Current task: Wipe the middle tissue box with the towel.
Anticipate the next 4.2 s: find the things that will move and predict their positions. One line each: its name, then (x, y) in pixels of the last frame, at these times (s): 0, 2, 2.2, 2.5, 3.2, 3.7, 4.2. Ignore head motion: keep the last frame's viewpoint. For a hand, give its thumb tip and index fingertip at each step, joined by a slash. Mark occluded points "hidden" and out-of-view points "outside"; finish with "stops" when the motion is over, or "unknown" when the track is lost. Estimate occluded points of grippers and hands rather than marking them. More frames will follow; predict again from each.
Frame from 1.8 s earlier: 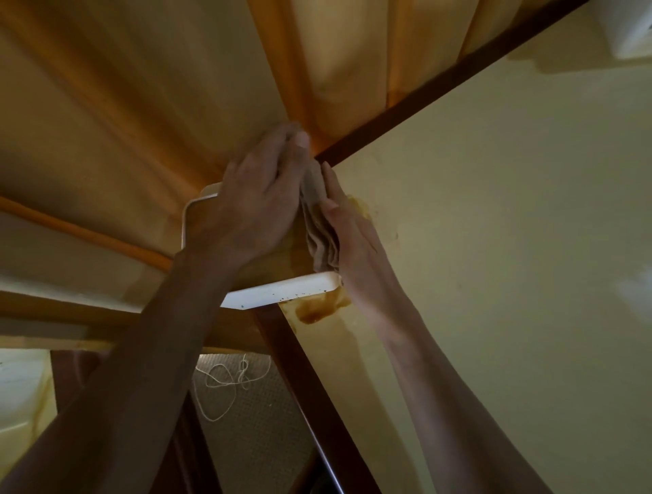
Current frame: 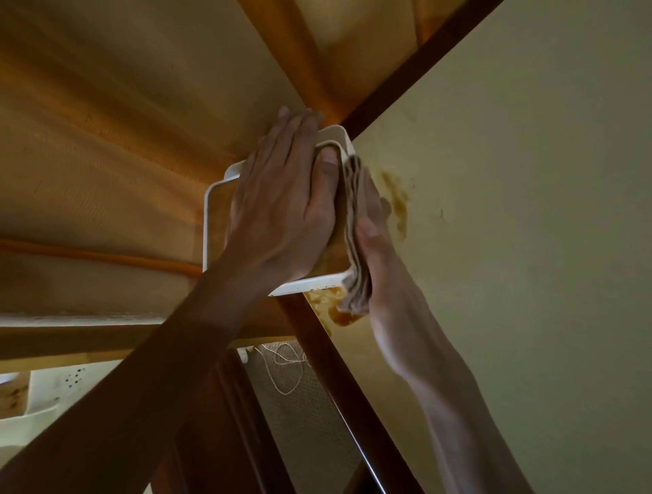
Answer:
white tissue box with wooden lid: (280, 212) (284, 213) (284, 212) (287, 212) (295, 232) (312, 224) (335, 212)
brown folded towel: (356, 236) hidden (361, 225) (340, 150) (374, 184) (403, 251) (405, 282)
left hand: (320, 142)/(315, 108) (327, 147)/(314, 109) (328, 149)/(313, 107) (331, 150)/(308, 97) (275, 224)/(207, 186) (308, 172)/(279, 119) (340, 128)/(329, 83)

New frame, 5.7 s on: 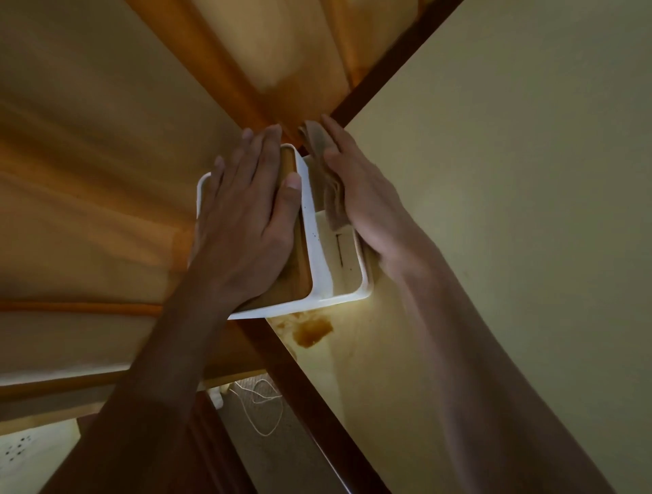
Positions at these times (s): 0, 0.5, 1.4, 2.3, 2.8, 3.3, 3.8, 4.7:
white tissue box with wooden lid: (283, 234) (281, 232) (281, 234) (283, 233) (279, 236) (290, 221) (285, 231) (278, 218)
brown folded towel: (328, 178) (343, 261) (343, 240) (337, 207) (331, 181) (358, 197) (346, 280) (342, 206)
left hand: (289, 172)/(273, 122) (289, 171)/(270, 120) (290, 171)/(272, 121) (290, 174)/(272, 124) (290, 218)/(235, 188) (290, 193)/(253, 148) (280, 132)/(286, 111) (313, 156)/(300, 117)
right hand: (333, 141)/(324, 110) (345, 262)/(358, 195) (343, 228)/(355, 173) (338, 174)/(350, 130) (324, 150)/(320, 129) (366, 157)/(342, 147) (363, 267)/(368, 219) (341, 173)/(337, 156)

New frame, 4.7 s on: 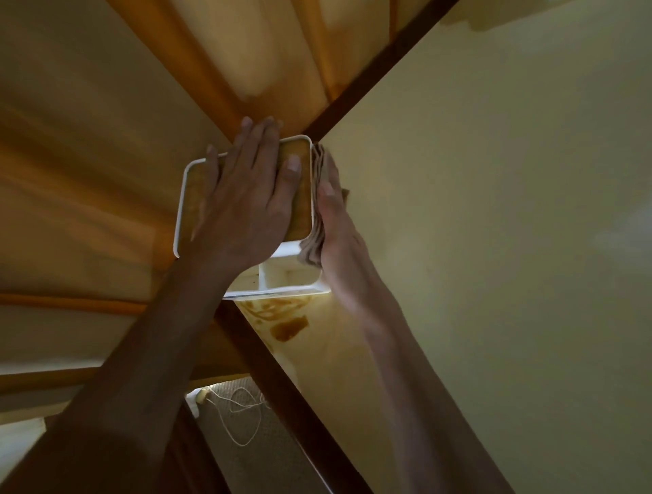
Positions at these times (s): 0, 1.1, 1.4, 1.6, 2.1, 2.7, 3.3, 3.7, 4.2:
brown folded towel: (317, 209) (317, 188) (317, 199) (312, 272) (317, 181) (311, 278) (320, 180) (326, 184) (329, 205)
left hand: (290, 163)/(279, 128) (292, 156)/(274, 119) (292, 153)/(270, 115) (294, 154)/(272, 116) (292, 153)/(270, 115) (293, 153)/(270, 116) (293, 151)/(257, 105) (229, 175)/(184, 145) (247, 167)/(189, 143)
right hand: (315, 178)/(313, 164) (319, 158)/(314, 134) (318, 168)/(314, 143) (320, 254)/(329, 202) (320, 148)/(309, 131) (326, 253)/(325, 205) (323, 142)/(298, 131) (326, 144)/(293, 165) (337, 160)/(305, 185)

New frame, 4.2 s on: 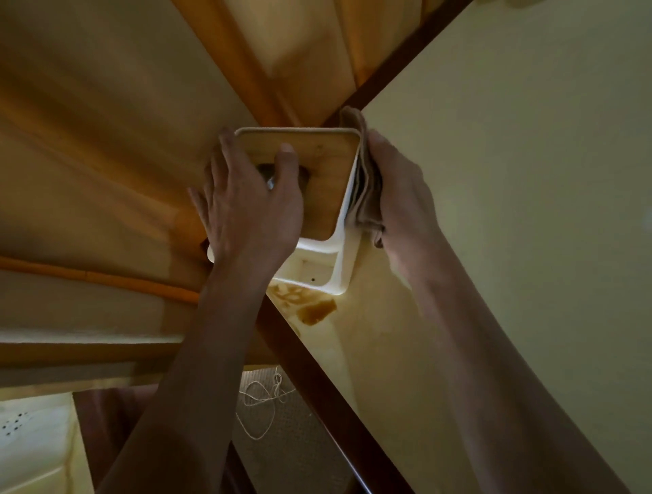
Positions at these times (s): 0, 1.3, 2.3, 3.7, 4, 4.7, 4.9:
white tissue box with wooden lid: (290, 209) (312, 191) (314, 191) (312, 191) (309, 191) stops
brown folded towel: (364, 181) (366, 170) (366, 167) hidden (370, 241) (360, 154) (358, 150)
left hand: (282, 140)/(222, 118) (346, 119)/(337, 90) (351, 115)/(337, 86) (351, 115)/(334, 86) (349, 117)/(333, 86) (325, 134)/(345, 89) (323, 130)/(338, 101)
right hand: (375, 133)/(340, 160) (373, 133)/(364, 109) (371, 127)/(361, 105) unknown

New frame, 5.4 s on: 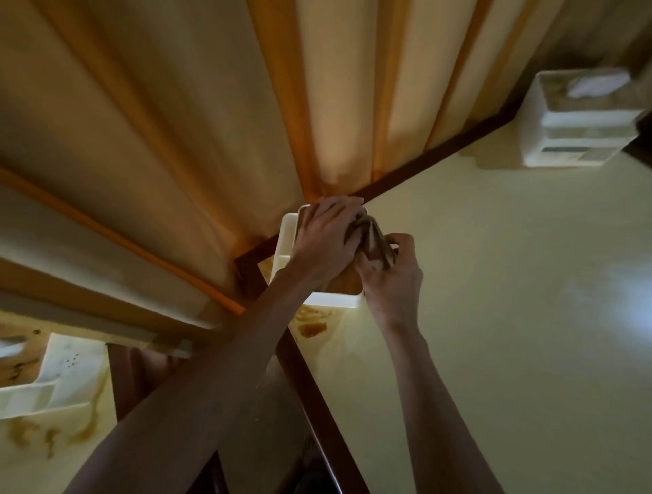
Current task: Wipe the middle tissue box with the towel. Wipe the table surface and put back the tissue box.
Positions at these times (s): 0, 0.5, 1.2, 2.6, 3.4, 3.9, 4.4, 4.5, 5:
white tissue box with wooden lid: (321, 260) (321, 260) (321, 260) (339, 255) (347, 248) (379, 222) (404, 211) stops
brown folded towel: (375, 242) (378, 260) (386, 418) (378, 405) stops
left hand: (358, 228)/(363, 216) (355, 248)/(355, 241) (353, 392)/(350, 387) (301, 240)/(299, 206) (300, 272)/(309, 237) (357, 202)/(353, 188) (393, 180)/(388, 165) (395, 180)/(387, 166) (288, 294)/(276, 273)
right hand: (358, 248)/(381, 243) (403, 275)/(400, 268) (418, 394)/(413, 393) (384, 258)/(382, 271) (311, 295)/(388, 259) (376, 242)/(404, 243) (420, 213)/(433, 239) (422, 213)/(435, 239) (383, 386)/(381, 368)

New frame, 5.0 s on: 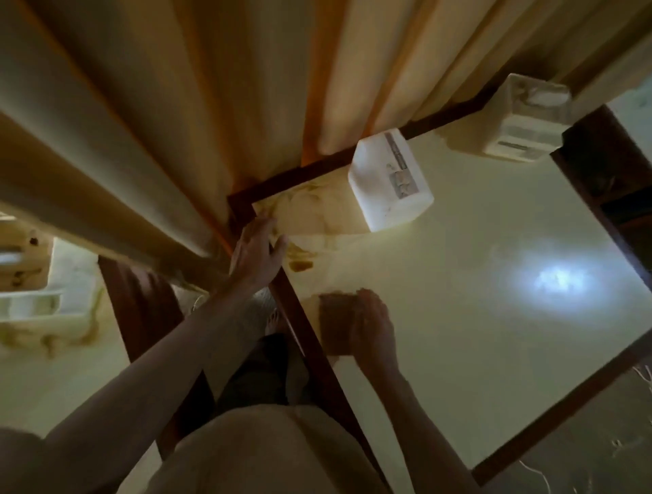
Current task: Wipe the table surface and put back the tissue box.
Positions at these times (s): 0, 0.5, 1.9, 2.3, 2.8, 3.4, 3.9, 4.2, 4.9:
brown folded towel: (344, 324) (336, 306) (341, 269) (296, 211) (300, 237) (300, 199) (334, 214) (280, 214) (336, 268)
left hand: (286, 235)/(273, 216) (257, 254)/(241, 241) (266, 252)/(241, 235) (265, 253)/(249, 232) (262, 252)/(240, 237) (261, 252)/(240, 237) (263, 251)/(241, 235) (261, 252)/(242, 235) (296, 260)/(295, 248)
right hand: (357, 310)/(354, 298) (313, 318)/(309, 287) (320, 283)/(317, 254) (272, 212)/(266, 188) (280, 250)/(270, 224) (274, 203)/(272, 179) (309, 213)/(310, 188) (253, 224)/(248, 197) (315, 272)/(312, 246)

